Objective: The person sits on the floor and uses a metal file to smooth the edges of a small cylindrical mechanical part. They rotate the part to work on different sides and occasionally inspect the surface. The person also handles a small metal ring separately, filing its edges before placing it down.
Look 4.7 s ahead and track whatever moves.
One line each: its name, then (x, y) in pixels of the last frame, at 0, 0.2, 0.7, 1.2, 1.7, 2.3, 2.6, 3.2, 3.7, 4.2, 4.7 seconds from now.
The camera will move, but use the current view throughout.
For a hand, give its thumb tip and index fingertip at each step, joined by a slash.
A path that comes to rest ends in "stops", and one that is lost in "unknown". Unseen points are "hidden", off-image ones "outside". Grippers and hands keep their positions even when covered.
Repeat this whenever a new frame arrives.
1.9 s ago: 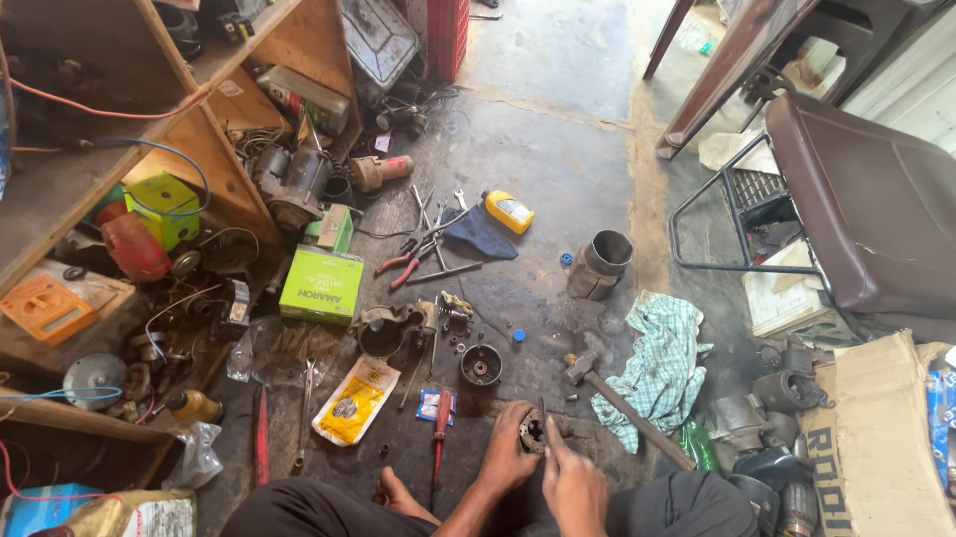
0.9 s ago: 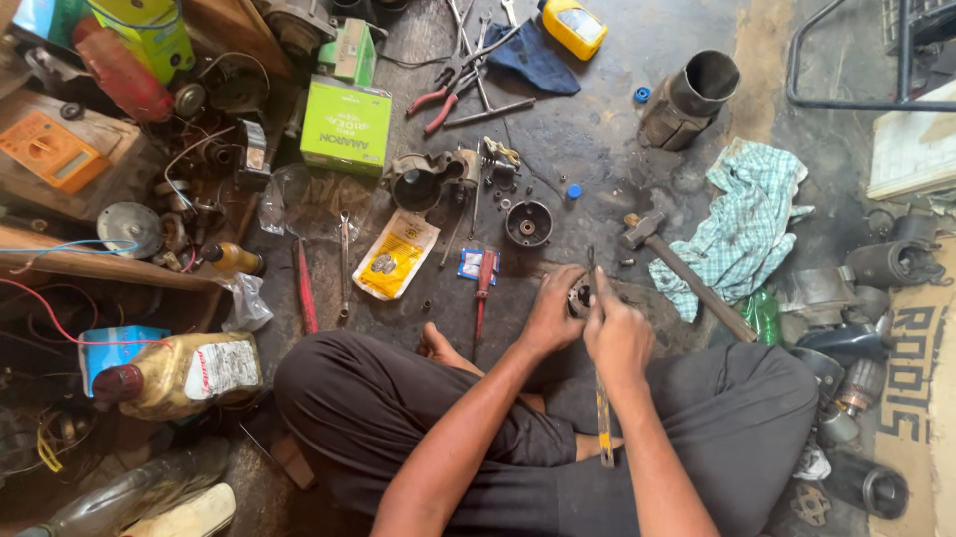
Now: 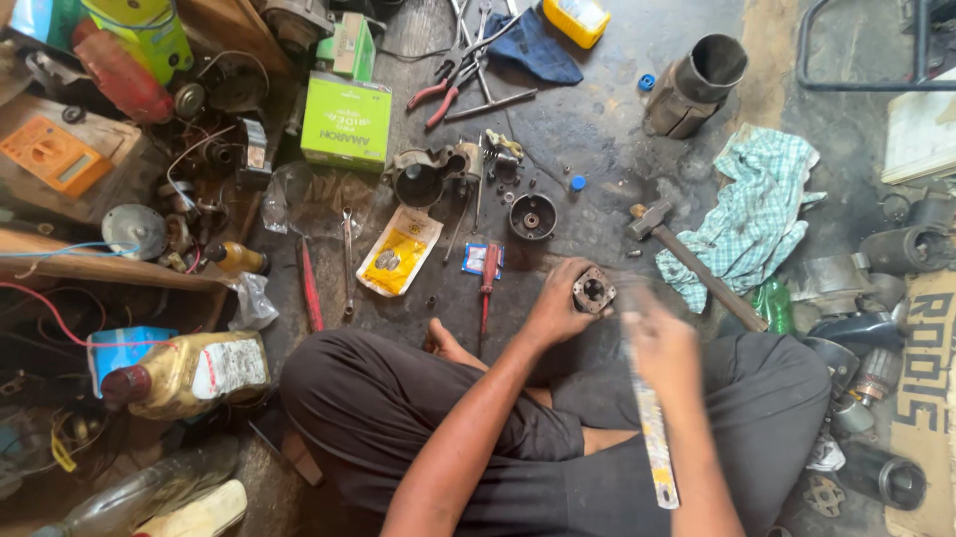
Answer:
flat metal file blade with yellow paint: (645, 392) (698, 399) (674, 390) (615, 381) (631, 378) (628, 390) (621, 396) (633, 397) (633, 404) (627, 424) (626, 409)
cylindrical motor part with metal end plate: (592, 291) (593, 296) (597, 304) (602, 295) stops
left hand: (605, 312)/(594, 261) (581, 322)/(591, 264) (599, 336)/(572, 267) (626, 313)/(594, 266) (621, 308)/(592, 236) (624, 303)/(585, 229) (622, 300)/(593, 234) (624, 311)/(598, 238) stops
right hand: (629, 312)/(638, 280) (699, 333)/(705, 308) (676, 331)/(681, 306) (623, 329)/(640, 296) (618, 321)/(622, 288) (619, 333)/(622, 298) (619, 341)/(619, 308) (625, 345)/(624, 313) (624, 347)/(624, 312) (621, 353)/(621, 315) (624, 360)/(623, 323)

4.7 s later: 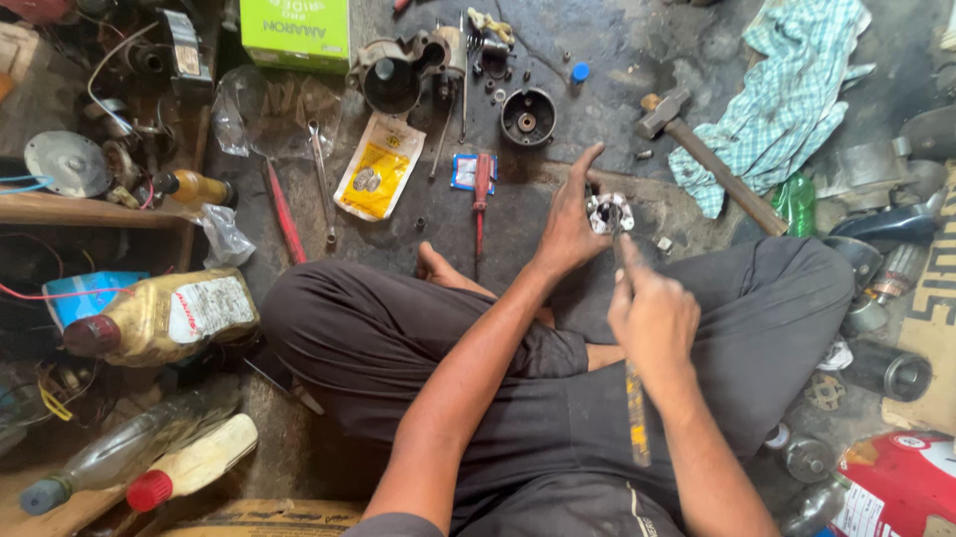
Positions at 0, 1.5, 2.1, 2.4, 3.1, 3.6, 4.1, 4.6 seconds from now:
flat metal file blade with yellow paint: (627, 340) (661, 326) (625, 328) (628, 325) (665, 361) (736, 347) (743, 400) (687, 326)
cylindrical motor part with metal end plate: (608, 213) (604, 212) (606, 212) (607, 208) (607, 219) (597, 212) (759, 419) (647, 289)
left hand: (623, 230)/(595, 150) (613, 241)/(599, 144) (620, 227)/(594, 146) (621, 229)/(595, 144) (617, 237)/(594, 142) (612, 247)/(580, 183) (773, 460)/(726, 306) (683, 355)/(604, 210)
right hand: (626, 288)/(624, 248) (636, 275)/(630, 240) (622, 277)/(626, 241) (623, 276)/(623, 239) (638, 286)/(625, 246) (733, 287)/(718, 254) (720, 292)/(706, 261) (692, 283)/(695, 242)

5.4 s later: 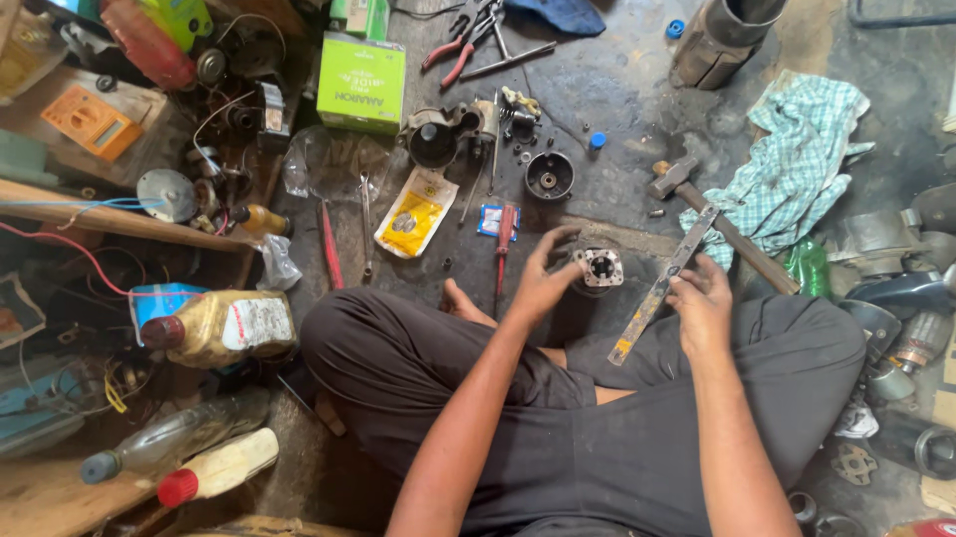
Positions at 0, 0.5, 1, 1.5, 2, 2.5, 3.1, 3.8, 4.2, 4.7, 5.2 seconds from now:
flat metal file blade with yellow paint: (663, 285) (659, 274) (659, 274) (659, 274) (659, 274) (659, 274) (659, 274) (626, 336) (617, 323) (613, 339) (619, 319)
cylindrical motor part with metal end plate: (599, 268) (593, 270) (592, 270) (592, 266) (591, 266) (590, 267) (587, 267) (582, 329) stops
small square metal ring piece: hidden (567, 254) (566, 253) hidden hidden hidden (558, 216) (615, 279) stops
left hand: (582, 269)/(575, 231) (563, 240)/(565, 236) (559, 234)/(564, 236) (570, 242)/(559, 226) (539, 225)/(548, 230) (541, 225)/(550, 229) (558, 225)/(576, 245) (607, 281)/(616, 285) (609, 288)/(616, 290) (608, 276)/(615, 274) (607, 283)/(614, 288)
right hand: (675, 280)/(697, 254) (576, 291)/(613, 244) (576, 289)/(603, 249) (570, 295)/(602, 245) (570, 296)/(607, 243) (569, 298)/(607, 245) (654, 273)/(719, 249) (618, 317)/(638, 276) (613, 313)/(627, 274) (610, 307)/(624, 266) (619, 308)/(638, 273)

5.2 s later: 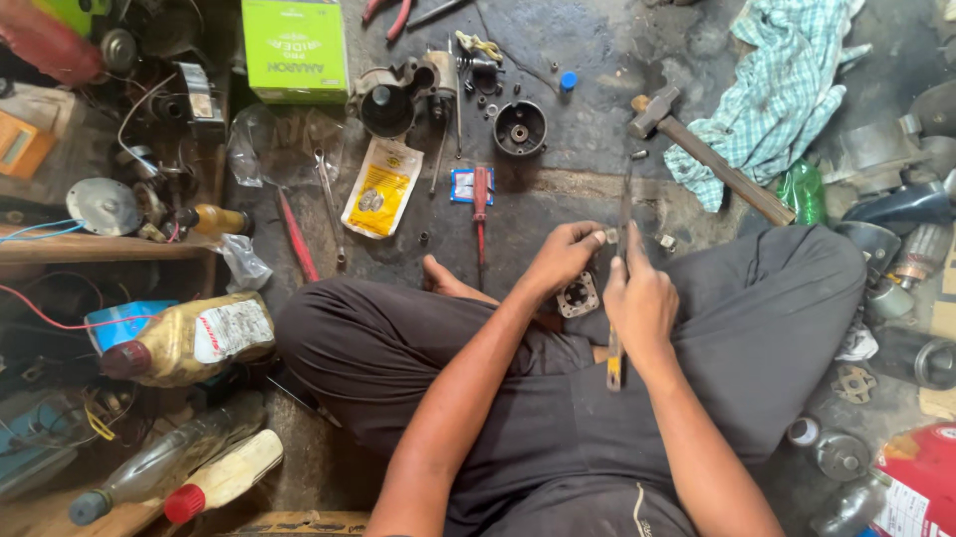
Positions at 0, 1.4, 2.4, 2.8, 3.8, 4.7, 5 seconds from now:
flat metal file blade with yellow paint: (620, 277) (613, 300) (609, 278) (618, 289) (610, 295) (612, 265) (615, 275)
small square metal ring piece: (611, 234) (603, 238) (599, 223) (598, 225) (599, 222) (599, 218) (606, 226)
left hand: (603, 239)/(611, 242) (603, 235)/(611, 235) (599, 229)/(608, 230) stops
right hand: (618, 267)/(636, 227) (610, 266)/(622, 224) (611, 269)/(623, 226) (612, 272)/(621, 233) (604, 270)/(615, 227) (610, 255)/(613, 214) (611, 257)/(614, 216)

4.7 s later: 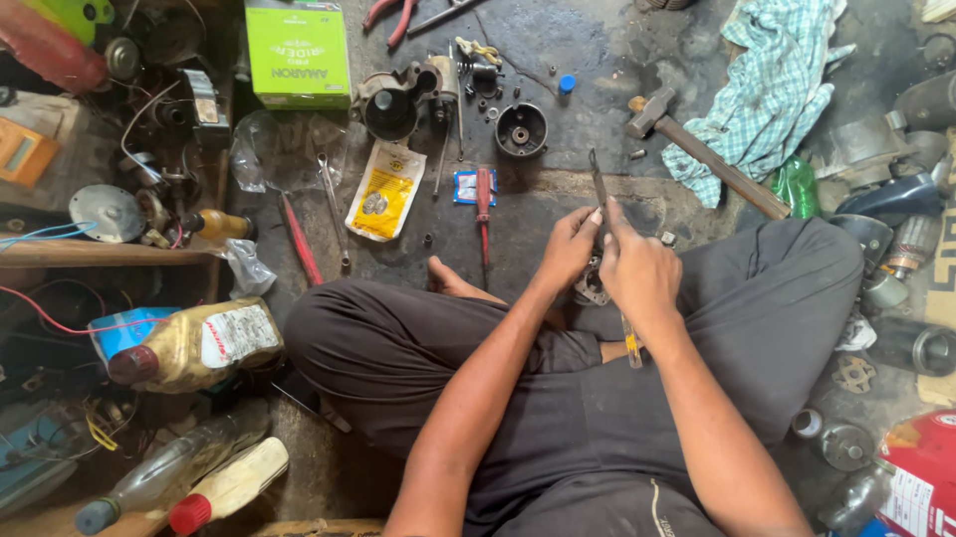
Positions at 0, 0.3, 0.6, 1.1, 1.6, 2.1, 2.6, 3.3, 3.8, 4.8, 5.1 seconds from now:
flat metal file blade with yellow paint: (614, 258) (617, 268) (615, 269) (616, 272) (617, 281) (622, 253) (629, 284) (635, 295) (627, 292) (624, 293) (626, 278)
right hand: (611, 248)/(612, 207) (612, 251)/(613, 209) (611, 251)/(615, 206) (610, 253)/(622, 208) (610, 251)/(615, 206) (617, 247)/(618, 205) (620, 255)/(621, 211) (625, 254)/(629, 219) (620, 239)/(625, 202) (623, 252)/(627, 217) (621, 234)/(626, 197)

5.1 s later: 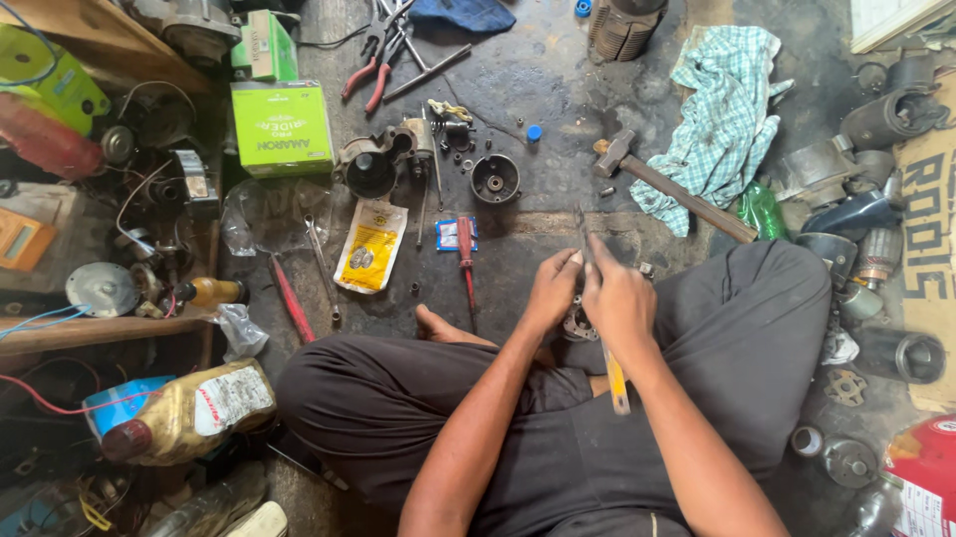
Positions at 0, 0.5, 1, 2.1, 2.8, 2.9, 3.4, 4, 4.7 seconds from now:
flat metal file blade with yellow paint: (600, 310) (601, 302) (606, 319) (600, 304) (602, 323) (602, 307) (597, 310) (612, 332) (599, 304)
right hand: (591, 269)/(592, 234) (592, 269)/(593, 236) (594, 275)/(596, 237) (595, 274)/(597, 235) (595, 288)/(594, 248) (593, 275)/(592, 241) (589, 276)/(589, 241) (598, 296)/(590, 260) (587, 270)/(583, 236)

